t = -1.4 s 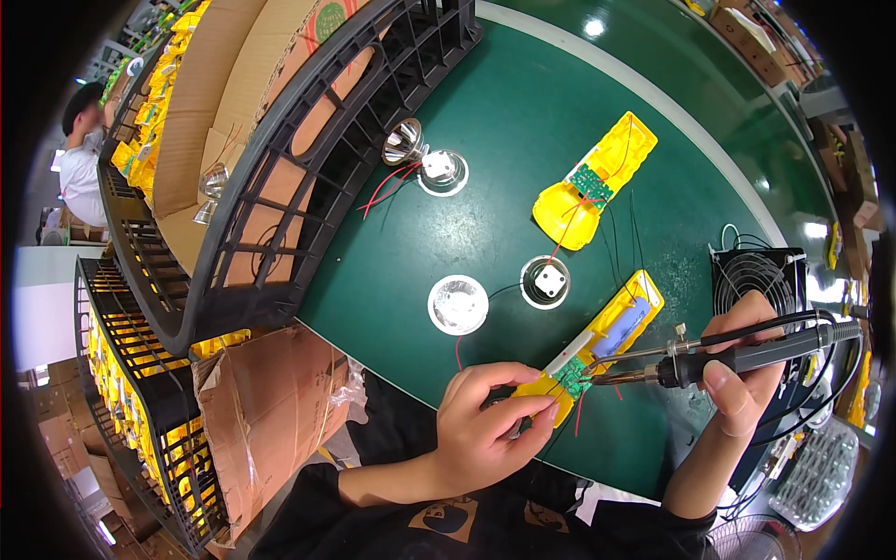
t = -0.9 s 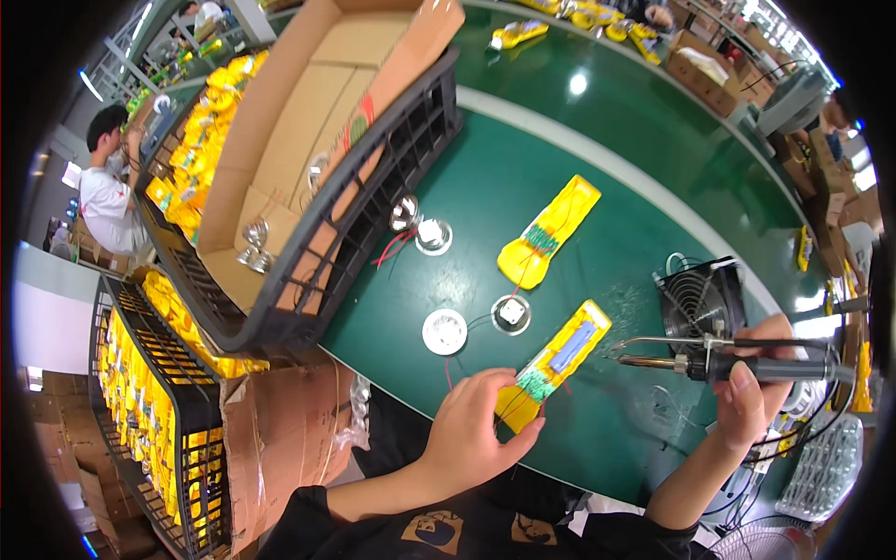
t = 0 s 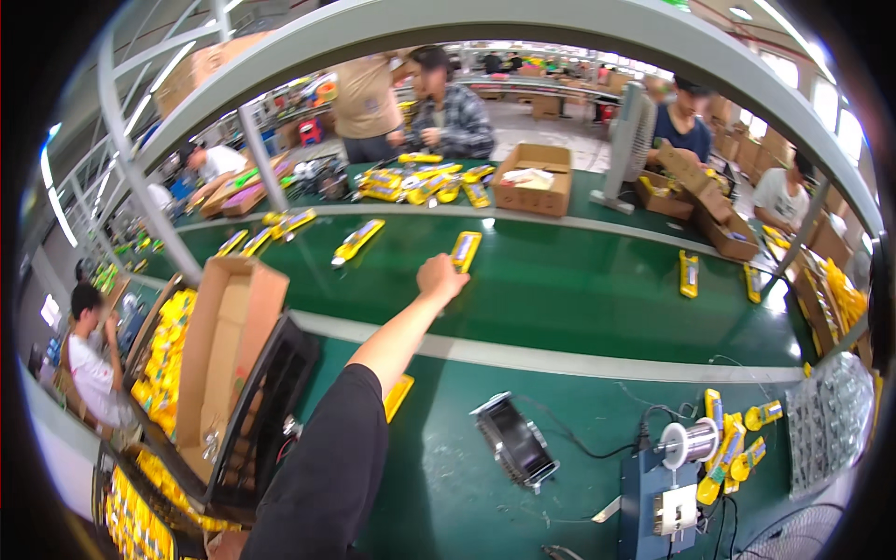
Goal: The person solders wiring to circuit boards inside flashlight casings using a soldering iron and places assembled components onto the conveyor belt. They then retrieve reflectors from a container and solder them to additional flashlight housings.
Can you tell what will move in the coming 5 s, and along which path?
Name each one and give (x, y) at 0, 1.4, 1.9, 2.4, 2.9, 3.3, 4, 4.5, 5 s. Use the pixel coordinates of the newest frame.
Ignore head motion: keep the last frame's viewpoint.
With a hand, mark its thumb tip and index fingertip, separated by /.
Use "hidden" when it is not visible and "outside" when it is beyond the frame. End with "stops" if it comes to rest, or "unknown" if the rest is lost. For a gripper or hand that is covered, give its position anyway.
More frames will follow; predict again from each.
soldering iron: hidden hidden hidden hidden outside (524, 511) (510, 506) (510, 507) (520, 501)
yellow flashlight casing with battery: (463, 256) (435, 250) stops
yellow flashlight casing with battery: (689, 273) (682, 268) (680, 274) (494, 441) (414, 527) (416, 522) (396, 503) stops
left hand: (466, 278)/(450, 270) (686, 299)/(686, 281) (657, 301)/(656, 291) (491, 409)/(502, 402) (429, 520)/(448, 516) outside/(418, 525) (385, 540)/(384, 521) (374, 542)/(371, 532) (396, 540)/(384, 536)
right hand: outside (664, 539)/(668, 532) (669, 556)/(673, 551) outside outside (510, 513)/(525, 500) (502, 511)/(521, 497) (507, 509)/(528, 496) (521, 503)/(540, 490)

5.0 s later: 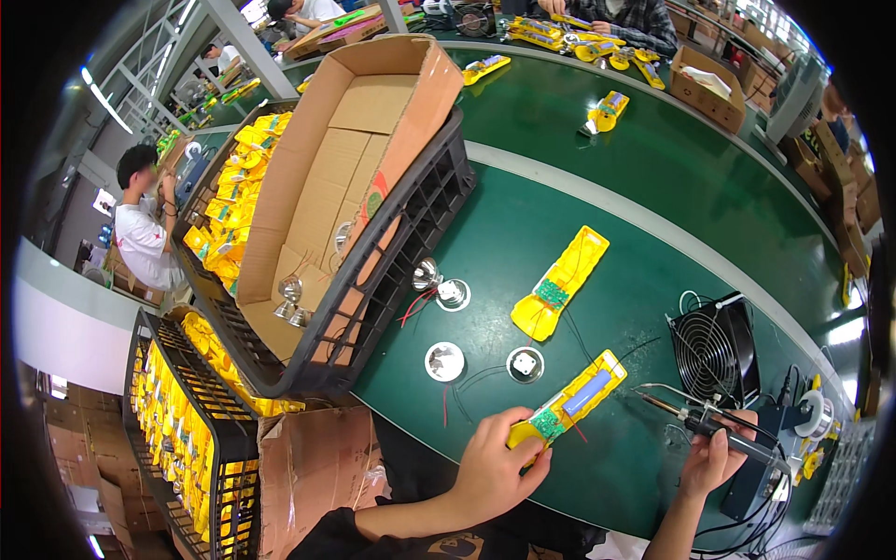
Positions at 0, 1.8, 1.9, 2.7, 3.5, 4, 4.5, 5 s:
soldering iron: (711, 427) (684, 491) (675, 504) (609, 496) (603, 488) (603, 487) (604, 490) (633, 515)
silver reflector with wires: (444, 361) hidden hidden (517, 461) (520, 460) (521, 459) (520, 460) (501, 449)
left hand: (547, 453)/(535, 448) (498, 451)/(498, 441) (505, 452)/(504, 443) (532, 443)/(526, 437) (532, 440)/(527, 437) (531, 439)/(527, 436) (532, 438)/(526, 436) (533, 450)/(533, 438)
right hand: (721, 431)/(728, 418) (707, 497)/(718, 479) (691, 515)/(703, 498) (591, 509)/(629, 506) (586, 506)/(624, 498) (585, 505)/(623, 497) (596, 507)/(624, 502) (629, 536)/(647, 526)

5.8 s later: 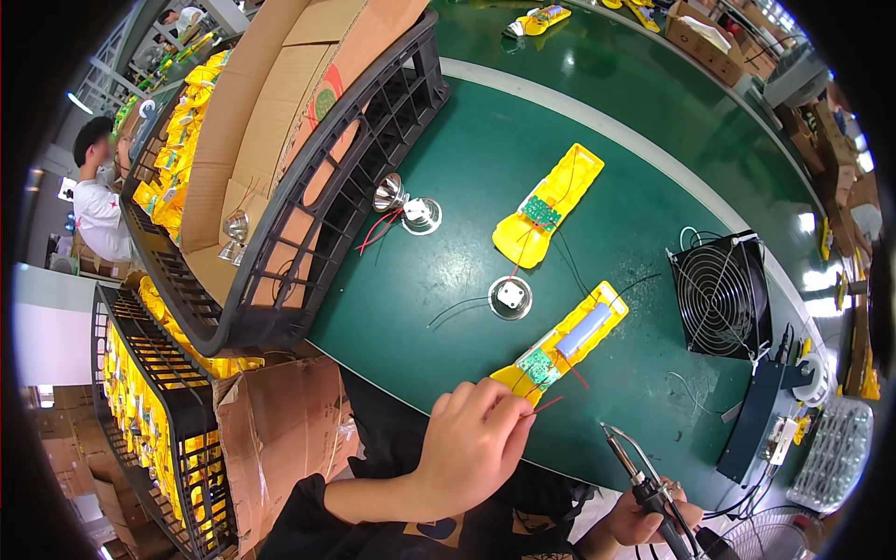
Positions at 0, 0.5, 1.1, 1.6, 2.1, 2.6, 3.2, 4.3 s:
soldering iron: (652, 497) (619, 477) (613, 457) (613, 455) (615, 457) hidden hidden hidden
yellow flashlight casing with battery: (561, 347) (561, 347) (561, 347) (561, 347) (561, 347) (562, 355) (569, 354) (615, 48)
silver reflector with wires: (491, 419) (497, 424) (491, 424) (493, 423) (492, 422) hidden hidden (603, 67)
left hand: (522, 422)/(523, 412) (514, 402)/(515, 396) (505, 403)/(503, 400) (507, 403)/(506, 399) (508, 404)/(507, 401) (521, 404)/(511, 404) (547, 409)/(528, 357) (609, 36)/(577, 34)
right hand: (656, 510)/(666, 507) (612, 499)/(643, 484) (605, 474)/(634, 465) (601, 475)/(633, 463) (611, 476)/(636, 465) (626, 468)/(631, 451) (651, 478)/(653, 460) (723, 437)/(731, 443)

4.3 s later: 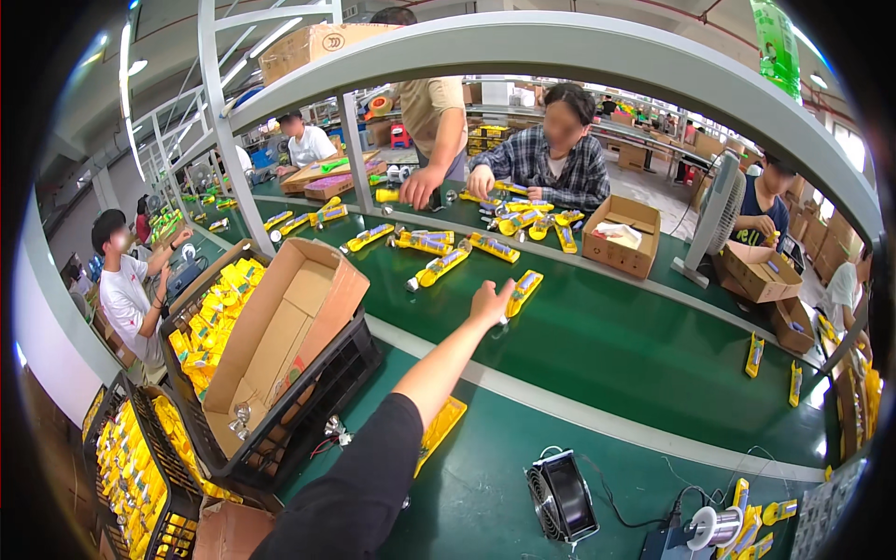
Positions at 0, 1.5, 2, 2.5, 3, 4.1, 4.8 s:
yellow flashlight casing with battery: (521, 294) (468, 296) stops
yellow flashlight casing without battery: (421, 445) (421, 445) (421, 445) (428, 440) (421, 495) (436, 496) (403, 526)
silver reflector with wires: (501, 321) (479, 306) stops
silver reflector with wires: (399, 497) (399, 497) (399, 497) hidden hidden hidden (351, 540)
left hand: (513, 286)/(494, 286) outside outside (424, 472)/(405, 444) (409, 544)/(395, 507) (424, 529)/(409, 496) (384, 544)/(374, 513)

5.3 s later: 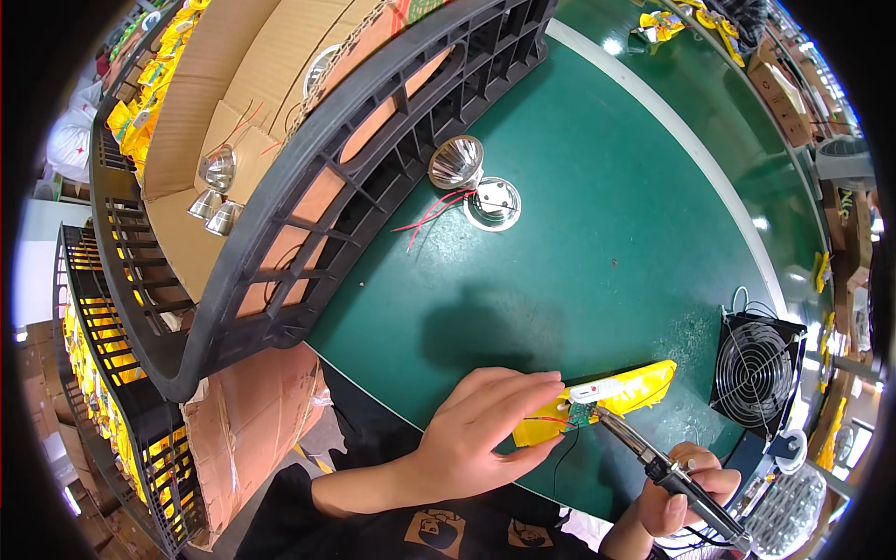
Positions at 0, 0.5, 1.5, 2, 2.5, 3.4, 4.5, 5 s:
soldering iron: (668, 476) (668, 477) (716, 505) (705, 503) (695, 516) (696, 511) stops
yellow flashlight casing without battery: (594, 403) (596, 399) (600, 392) (613, 387) stops
silver reflector with wires: hidden hidden (496, 432) (534, 450) hidden hidden hidden hidden
right hand: (671, 499)/(698, 480) (673, 503)/(699, 482) (724, 515)/(725, 508) (721, 510)/(717, 505) (713, 525)/(710, 510) (713, 521)/(708, 505) (720, 520)/(722, 510) (707, 527)/(717, 502)

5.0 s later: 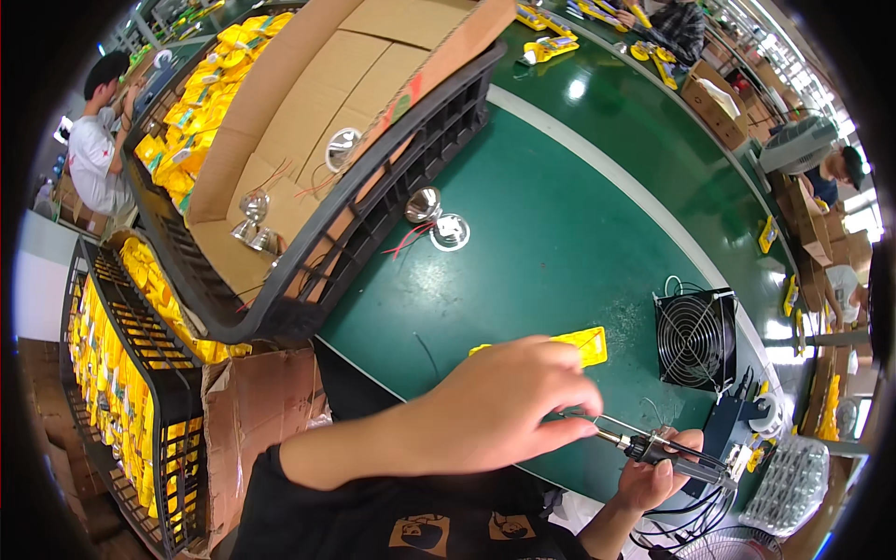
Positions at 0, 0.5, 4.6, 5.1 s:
soldering iron: (655, 451) (645, 456) (617, 403) (616, 403)
left hand: (576, 411)/(579, 397) (589, 426)/(576, 416) unknown
right hand: (666, 462)/(674, 446) (661, 469)/(667, 450) (625, 414)/(645, 405) (624, 413)/(646, 404)

